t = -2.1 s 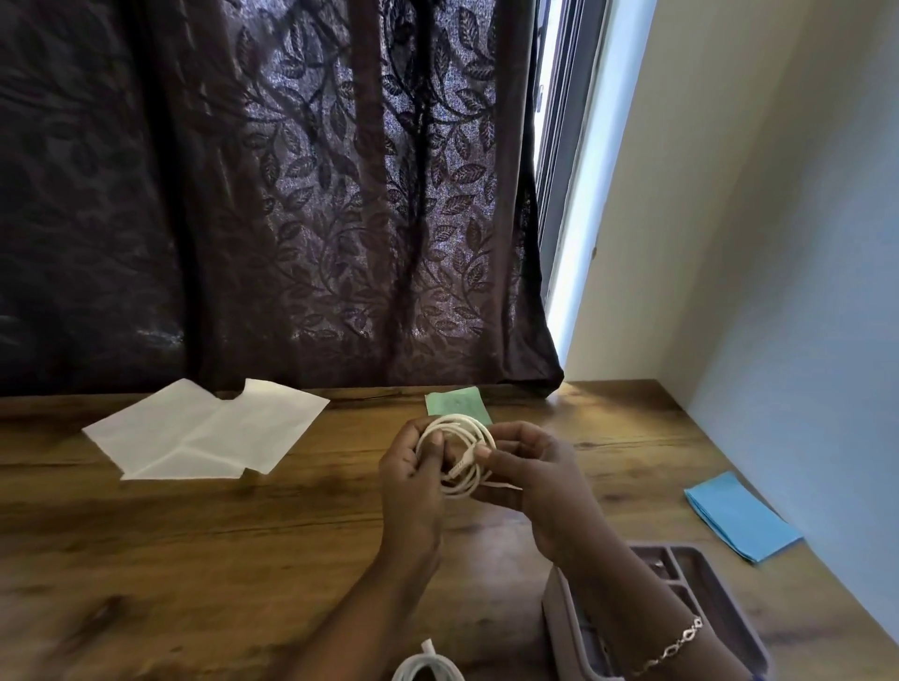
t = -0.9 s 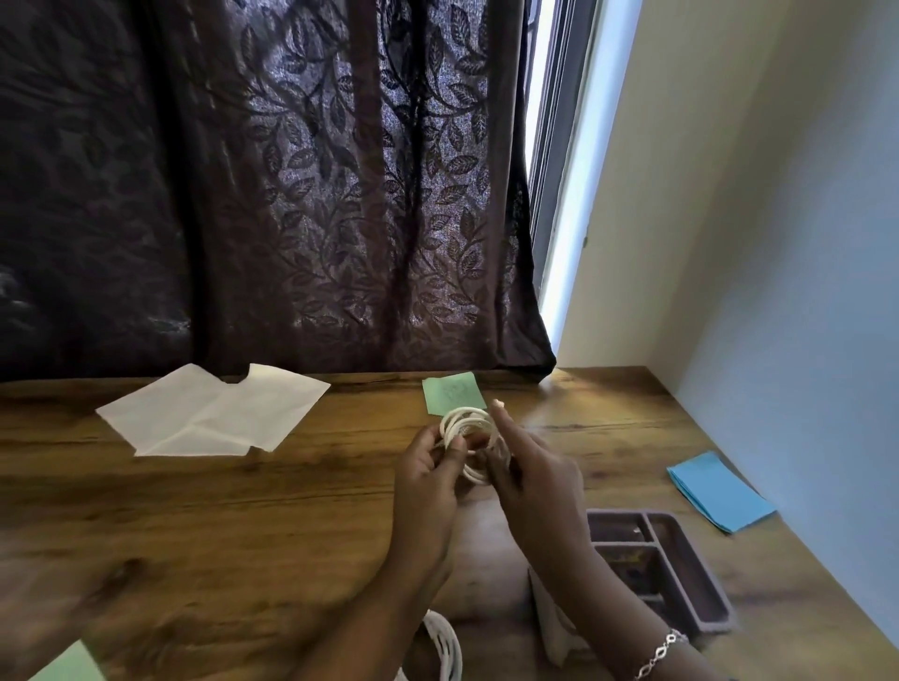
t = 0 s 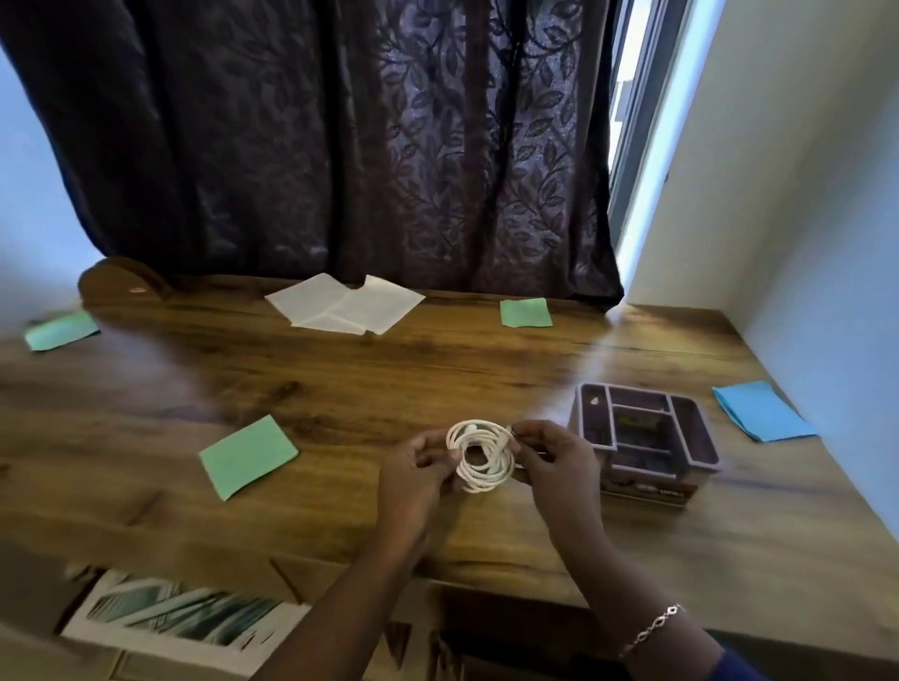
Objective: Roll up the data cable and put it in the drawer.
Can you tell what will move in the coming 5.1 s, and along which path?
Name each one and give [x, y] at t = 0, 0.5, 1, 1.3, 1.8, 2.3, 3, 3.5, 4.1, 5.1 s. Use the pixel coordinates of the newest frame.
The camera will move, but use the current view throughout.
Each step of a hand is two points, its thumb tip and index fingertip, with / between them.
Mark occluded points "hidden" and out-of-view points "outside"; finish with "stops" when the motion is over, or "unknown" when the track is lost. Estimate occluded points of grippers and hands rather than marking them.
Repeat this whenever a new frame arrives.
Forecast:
coiled white data cable: [479, 454] [390, 456] [390, 457] [394, 455] stops
wooden desk drawer: [562, 595] [562, 595] [562, 595] [562, 595] [562, 595] [562, 595] [570, 618] [571, 656] outside outside
left hand: [460, 451]/[462, 435] [379, 461]/[368, 425] [380, 457]/[369, 420] [384, 454]/[372, 412] [435, 497]/[422, 439] [556, 635]/[554, 637] [414, 590]/[447, 576] [460, 659]/outside [549, 680]/[550, 668] outside
right hand: [506, 442]/[505, 432] [402, 470]/[407, 422] [401, 474]/[405, 423] [415, 481]/[415, 433] [470, 477]/[466, 443] [619, 587]/[626, 587] [714, 660]/[648, 627] outside outside outside

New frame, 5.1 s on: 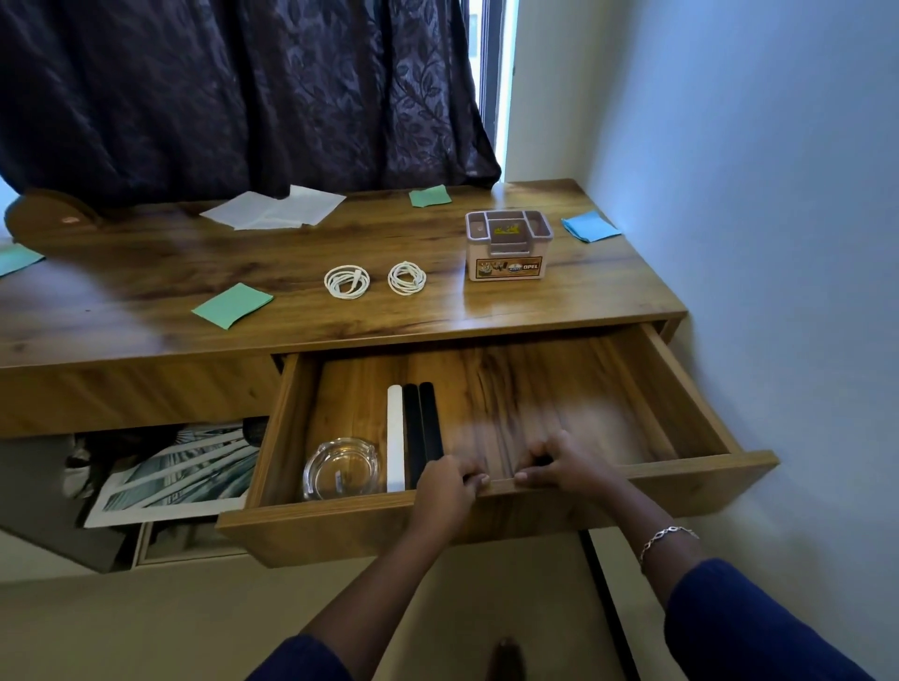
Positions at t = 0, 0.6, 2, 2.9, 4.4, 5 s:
mauve plastic desk organizer: [507, 244] [507, 244] [508, 242] [630, 354] [652, 415] [652, 415]
left hand: [484, 466]/[484, 459] [485, 467]/[491, 485] [461, 191]/[493, 217] [602, 285]/[603, 310] [579, 351]/[547, 321] [439, 313]/[406, 292]
right hand: [512, 478]/[514, 477] [521, 477]/[521, 480] [565, 201]/[552, 220] [684, 356]/[699, 359] [603, 387]/[598, 363] [476, 344]/[465, 323]

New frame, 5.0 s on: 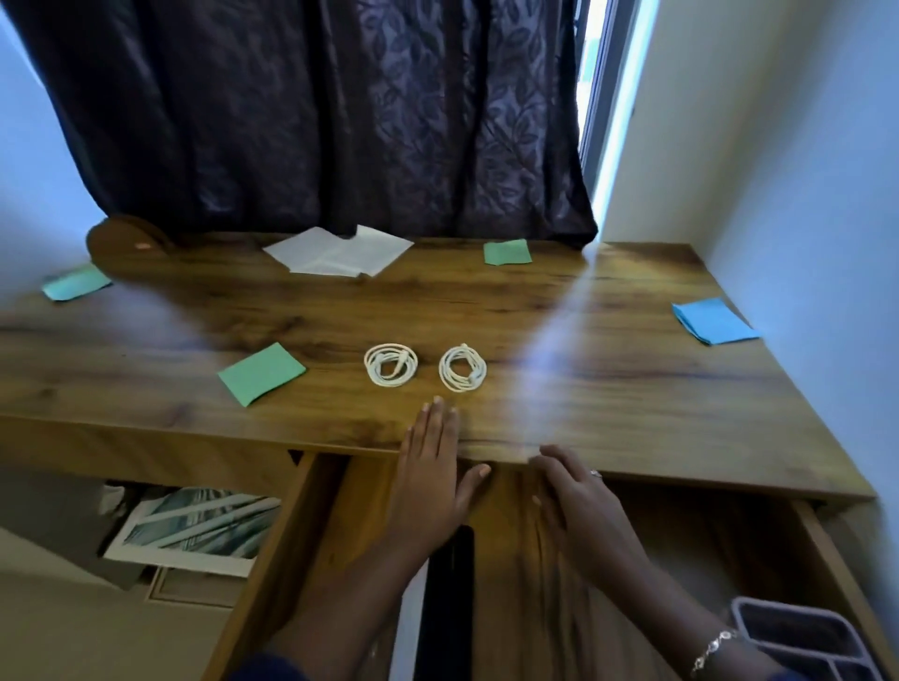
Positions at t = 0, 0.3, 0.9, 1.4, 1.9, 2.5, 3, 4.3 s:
coiled white data cable: [462, 368] [462, 368] [457, 368] [512, 447] outside outside outside outside
left hand: [494, 452]/[456, 402] [459, 406]/[428, 351] [455, 425]/[428, 369] [478, 487]/[456, 424] [479, 591]/[450, 508] [466, 592]/[434, 522] [433, 522]/[393, 456] [385, 356]/[347, 338]
right hand: [540, 497]/[528, 460] [480, 391]/[480, 359] [450, 381]/[450, 347] [501, 472]/[497, 406] outside/[473, 656] outside outside/[456, 616] [400, 392]/[396, 339]

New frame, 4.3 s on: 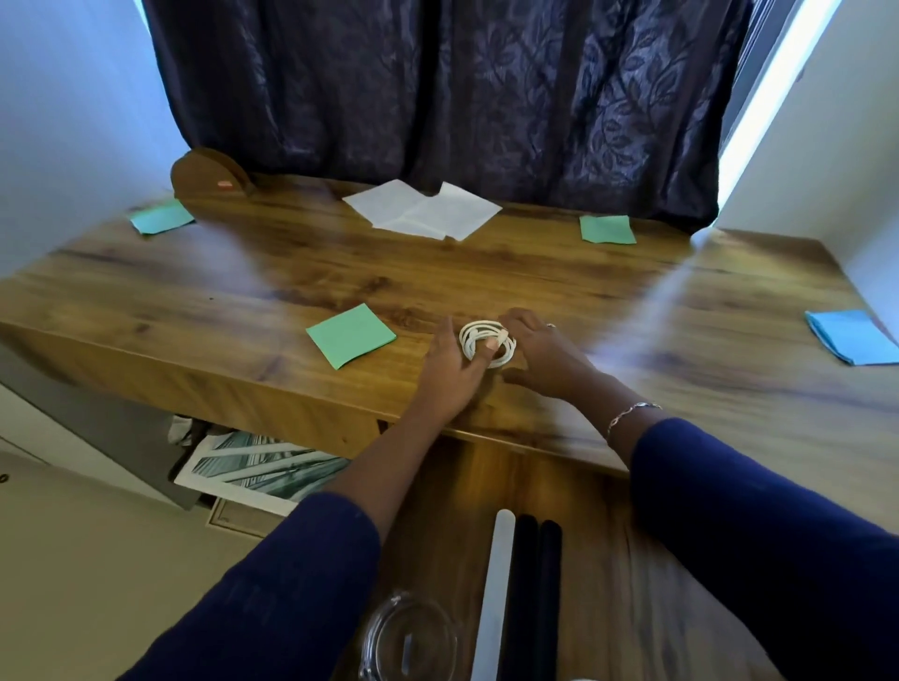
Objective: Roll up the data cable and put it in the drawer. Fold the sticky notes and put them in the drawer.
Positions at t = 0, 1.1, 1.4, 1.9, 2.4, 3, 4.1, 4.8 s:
coiled white data cable: [486, 343] [623, 477] outside outside outside outside hidden hidden
wooden desk drawer: [576, 576] [576, 576] [576, 576] [576, 576] [576, 576] [576, 576] [668, 507] [730, 515]
left hand: [495, 337]/[448, 311] [616, 482]/[584, 421] outside/[680, 587] outside outside/[630, 668] outside/[665, 649] [629, 502]/[646, 468] [729, 403]/[719, 394]
right hand: [498, 375]/[498, 317] [598, 483]/[601, 407] outside/[699, 583] outside outside/[698, 677] outside [648, 492]/[659, 450] [742, 412]/[738, 408]

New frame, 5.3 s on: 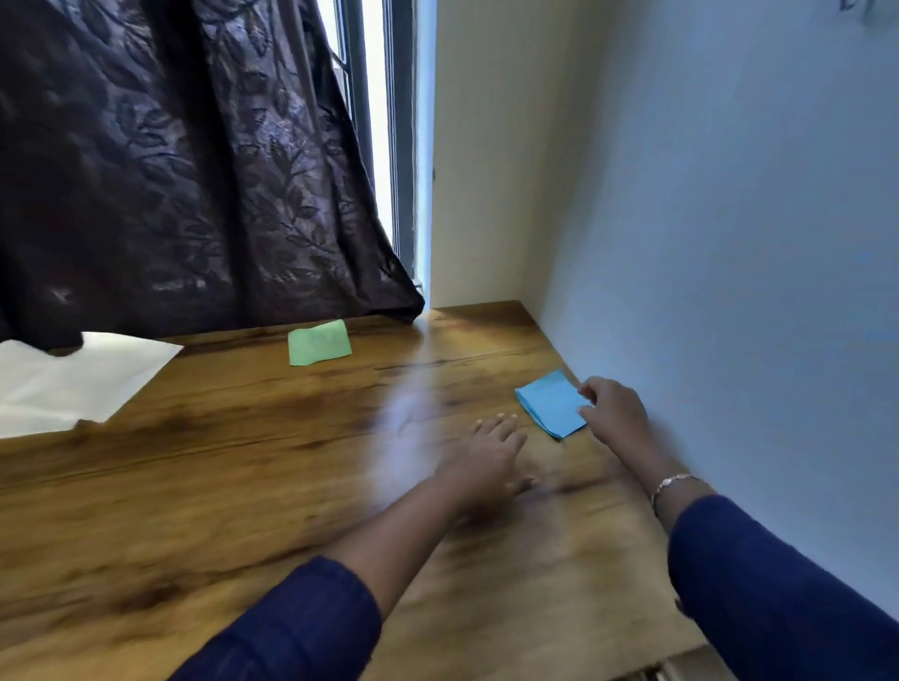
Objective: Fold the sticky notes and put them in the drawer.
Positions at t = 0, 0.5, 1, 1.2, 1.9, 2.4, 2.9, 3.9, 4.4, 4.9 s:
blue sticky notes: [553, 403] [548, 408] [545, 489] [535, 552] [504, 589] stops
green sticky note with writing: [319, 343] [319, 343] [319, 343] [319, 343] [319, 343] [319, 343] [320, 338] [391, 575] [389, 578] [407, 592]
left hand: [533, 469]/[524, 417] [555, 460]/[537, 410] [537, 561]/[519, 498] [509, 643]/[482, 602] [366, 491]/[352, 428] [274, 328]/[284, 341] [280, 319]/[294, 343] [332, 581]/[339, 562] [405, 659]/[423, 599] [444, 633]/[441, 558]
right hand: [583, 407]/[581, 390] [552, 403]/[566, 376] [556, 465]/[555, 442] [550, 528]/[553, 510] [426, 460]/[432, 448] [369, 357]/[360, 349] [347, 353]/[342, 350] [420, 569]/[424, 552] [468, 586]/[473, 553] [470, 594]/[468, 537]

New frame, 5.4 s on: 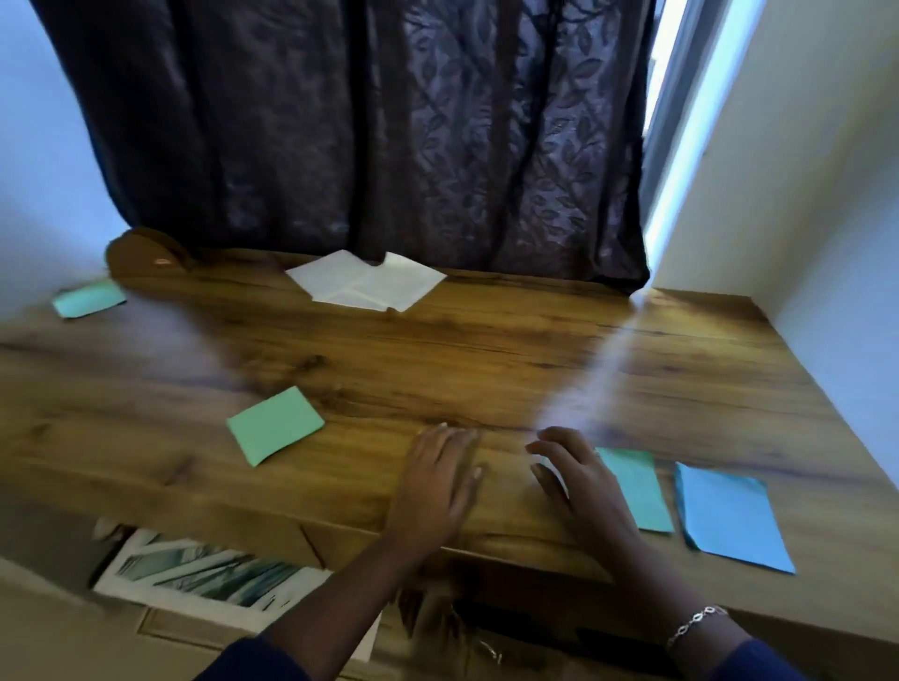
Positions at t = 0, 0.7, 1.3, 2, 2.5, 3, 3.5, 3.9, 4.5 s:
green sticky note: [275, 424] [297, 428] [318, 421] [509, 476] [509, 473] [540, 472] [540, 472] hidden hidden
left hand: [482, 463]/[476, 435] [264, 432]/[252, 405] [275, 413]/[265, 396] [475, 472]/[474, 438] [493, 466]/[489, 428] [401, 440]/[380, 394] [185, 405]/[201, 366] [82, 365]/[66, 339] [73, 324]/[53, 307]
right hand: [532, 466]/[525, 461] [334, 402]/[334, 394] [331, 409]/[331, 410] [532, 471]/[539, 448] [542, 469]/[543, 455] [438, 482]/[438, 438] [240, 420]/[257, 412] [132, 372]/[145, 355] [138, 306]/[141, 307]

